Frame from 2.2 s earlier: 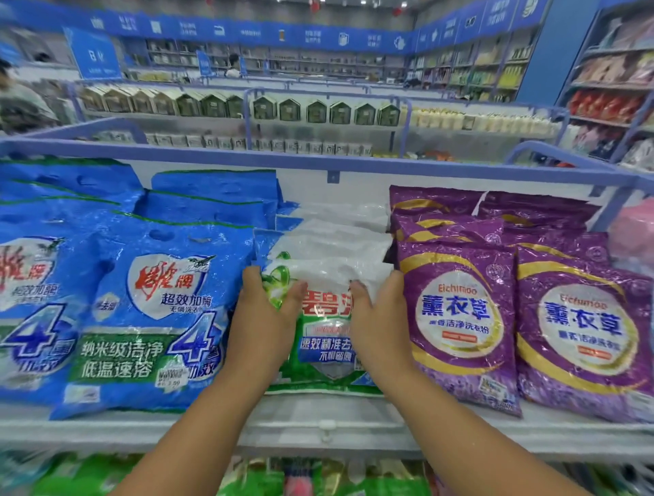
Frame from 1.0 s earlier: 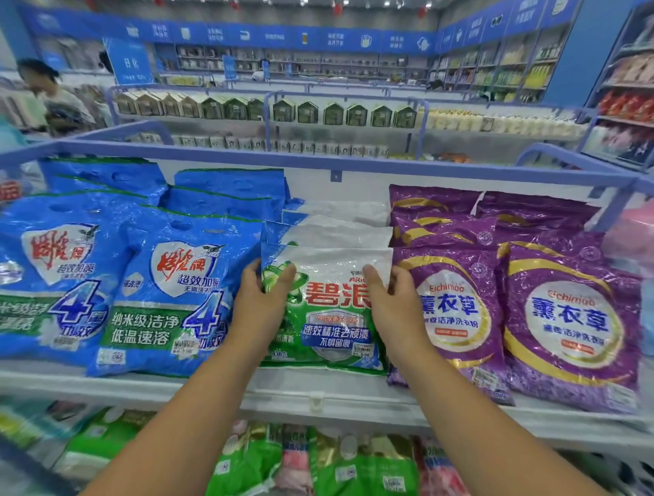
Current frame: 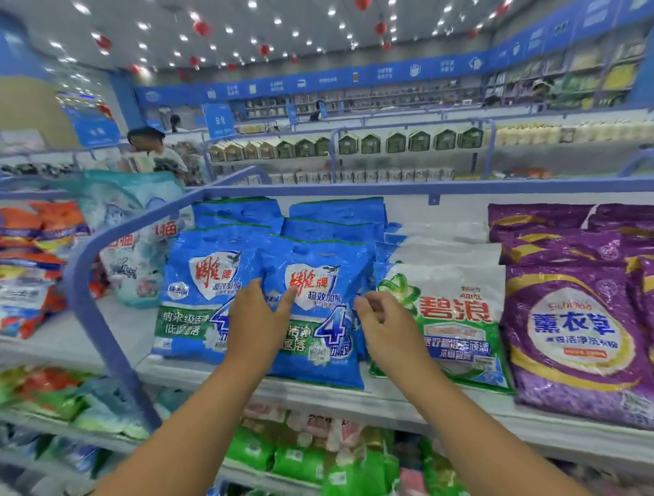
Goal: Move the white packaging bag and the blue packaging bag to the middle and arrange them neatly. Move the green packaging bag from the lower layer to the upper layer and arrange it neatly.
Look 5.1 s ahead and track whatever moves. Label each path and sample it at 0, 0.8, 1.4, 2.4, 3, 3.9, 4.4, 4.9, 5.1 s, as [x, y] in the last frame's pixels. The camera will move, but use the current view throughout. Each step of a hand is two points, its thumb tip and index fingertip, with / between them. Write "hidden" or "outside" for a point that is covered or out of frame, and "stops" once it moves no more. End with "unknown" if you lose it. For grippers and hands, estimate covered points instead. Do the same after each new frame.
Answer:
green and white soap powder bag: hidden hidden hidden [362, 425] [362, 425] [371, 454] [345, 464] [269, 427] [264, 422]
left hand: [294, 286]/[266, 293] [305, 285]/[303, 257] [205, 316]/[202, 283] [184, 394]/[187, 346] outside/[247, 462] [342, 467]/[325, 462] [313, 454]/[324, 475] [227, 398]/[222, 397] [229, 425]/[223, 413]
right hand: [358, 296]/[360, 295] [327, 282]/[352, 261] [219, 312]/[226, 284] [198, 415]/[225, 371] outside/[349, 482] [358, 440]/[377, 449] [339, 441]/[355, 433] [258, 414]/[265, 408] [246, 422]/[271, 402]

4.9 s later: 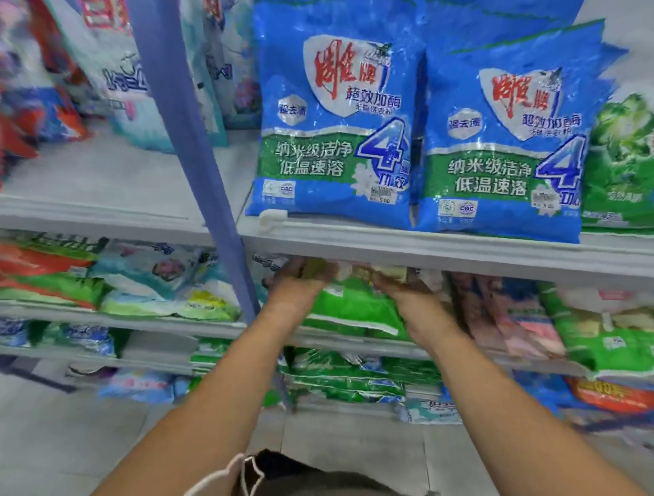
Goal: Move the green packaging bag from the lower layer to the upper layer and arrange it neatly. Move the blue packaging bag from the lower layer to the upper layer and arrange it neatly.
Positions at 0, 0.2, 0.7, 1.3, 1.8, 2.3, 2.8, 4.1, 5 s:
green and white soap powder bag: [353, 297] [336, 293] [340, 295] [333, 293] stops
green and white soap powder bag: [608, 325] [608, 325] [608, 325] [595, 328] [616, 337] [526, 319] [419, 309] [411, 307] [411, 307]
left hand: [335, 267]/[329, 267] [326, 296]/[305, 286] [347, 305]/[312, 273] [610, 325]/[554, 303] [617, 316]/[568, 308] [530, 296]/[480, 282] [412, 307]/[392, 282] [248, 377]/[225, 343] [66, 299]/[58, 274]
right hand: [369, 283]/[374, 277] [345, 293]/[363, 272] [359, 306]/[367, 276] [612, 317]/[610, 299] [633, 318]/[619, 310] [543, 299]/[532, 292] [430, 306]/[438, 305] [295, 383]/[301, 328] [141, 295]/[175, 267]

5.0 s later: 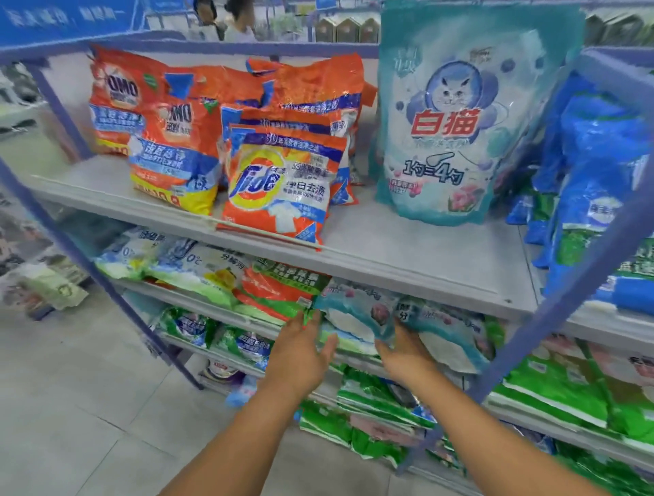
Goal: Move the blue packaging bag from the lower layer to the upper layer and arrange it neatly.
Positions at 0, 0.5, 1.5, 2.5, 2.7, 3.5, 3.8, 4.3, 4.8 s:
teal White Cat detergent pouch: [356, 309] [356, 322] [347, 368] [435, 238] [450, 157] [438, 154] [437, 151] [439, 145] [439, 145]
left hand: [333, 333]/[315, 308] [354, 292]/[341, 281] [324, 369]/[328, 377] [405, 275]/[381, 246] [420, 190]/[401, 173] [419, 170]/[407, 159] [416, 180]/[393, 168] [407, 276]/[389, 243] [424, 360]/[407, 324]
right hand: [375, 338]/[392, 315] [360, 301]/[366, 300] [339, 393]/[365, 385] [461, 325]/[477, 298] [464, 217]/[485, 203] [442, 193]/[469, 183] [446, 203]/[470, 194] [432, 311]/[465, 271] [428, 366]/[461, 331]

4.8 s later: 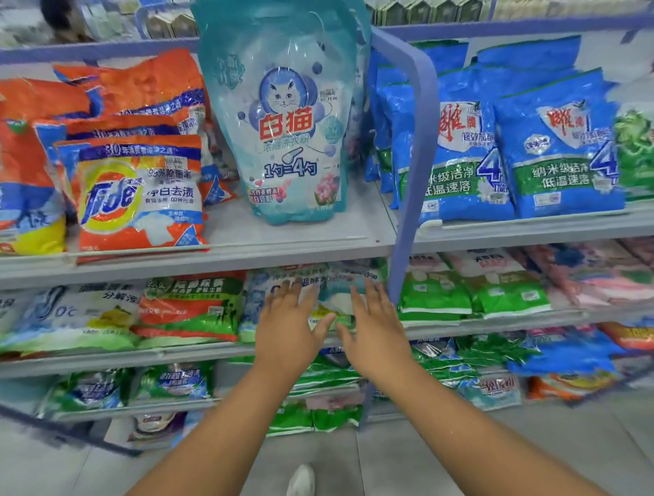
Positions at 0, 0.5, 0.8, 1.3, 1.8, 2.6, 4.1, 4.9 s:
teal White Cat detergent pouch: [353, 286] [353, 286] [336, 292] [289, 308] [290, 336] [275, 356] [298, 146] [295, 150]
left hand: [332, 314]/[312, 291] [327, 285]/[320, 299] [326, 289]/[321, 306] [253, 347]/[249, 364] [272, 363]/[260, 362] [260, 380]/[251, 378] [277, 198]/[256, 173] [292, 215]/[219, 151]
right hand: [337, 319]/[355, 280] [330, 307]/[355, 276] [337, 307]/[360, 281] [302, 325]/[326, 318] [294, 350]/[313, 348] [291, 375]/[313, 354] [324, 191]/[345, 165] [293, 212]/[356, 153]

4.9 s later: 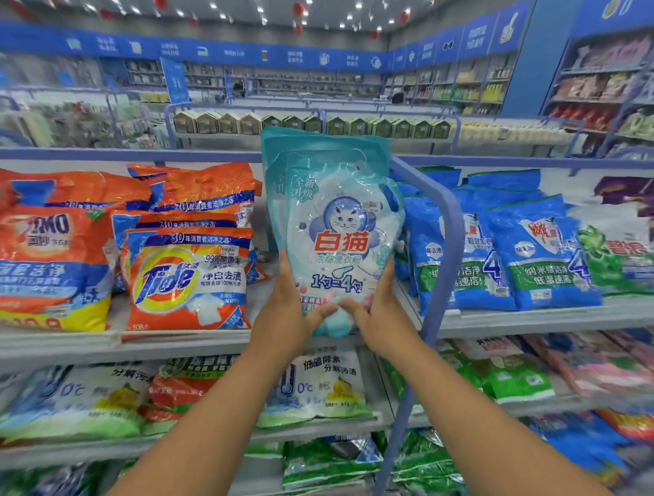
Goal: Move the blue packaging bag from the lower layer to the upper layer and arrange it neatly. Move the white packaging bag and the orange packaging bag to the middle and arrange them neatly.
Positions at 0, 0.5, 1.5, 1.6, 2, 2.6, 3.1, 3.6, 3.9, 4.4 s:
white lemon-print detergent bag: [82, 401] [82, 401] [82, 401] [82, 401] [82, 401] [79, 400] [77, 393] [91, 428] [95, 433] [97, 432]
left hand: [338, 302]/[280, 246] [293, 380]/[271, 337] [136, 451]/[130, 415] [131, 439]/[123, 404] [56, 429]/[38, 406] [40, 400]/[12, 404] [24, 400]/[10, 413] [38, 434]/[45, 440] [48, 420]/[63, 431] [43, 414]/[51, 405]
right hand: [337, 299]/[390, 252] [339, 371]/[357, 319] [198, 464]/[232, 414] [193, 449]/[224, 401] [112, 432]/[142, 388] [101, 395]/[122, 399] [86, 389]/[125, 386] [95, 442]/[123, 423] [88, 401]/[129, 410] [93, 394]/[138, 390]

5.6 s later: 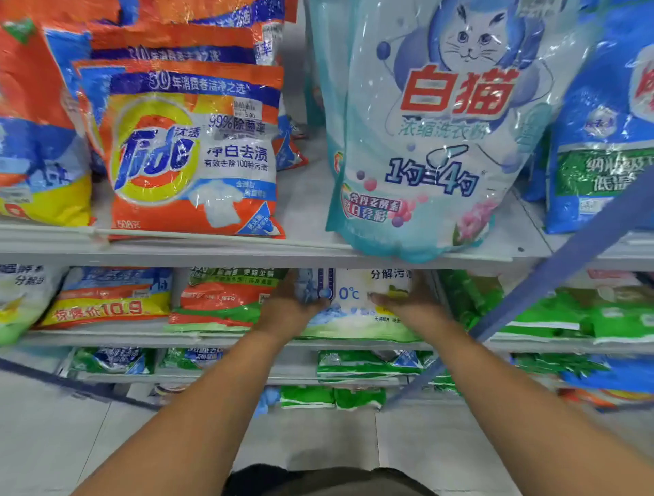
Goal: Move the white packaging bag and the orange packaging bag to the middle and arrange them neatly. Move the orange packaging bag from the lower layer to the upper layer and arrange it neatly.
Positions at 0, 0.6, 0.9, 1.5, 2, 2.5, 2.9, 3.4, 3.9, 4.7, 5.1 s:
red and green detergent bag: [225, 299] [235, 300] [235, 298] [207, 306] [200, 303] [211, 300] stops
orange OMO detergent bag: [110, 297] [110, 297] [110, 297] [110, 297] [110, 297] [138, 291] [146, 297] [143, 317] [107, 372] outside outside
left hand: [328, 304]/[311, 276] [260, 310]/[244, 292] [208, 298]/[184, 279] [185, 301]/[178, 295] [113, 302]/[120, 290] [32, 299]/[38, 307] [42, 298]/[51, 302] [40, 292]/[72, 301] outside/[1, 367] outside outside
right hand: [371, 298]/[403, 266] [368, 293]/[387, 281] [264, 297]/[282, 276] [220, 281]/[250, 283] [228, 286]/[248, 287] [104, 291]/[114, 293] [84, 283]/[116, 280] [61, 303]/[64, 299] outside/[47, 359] outside outside

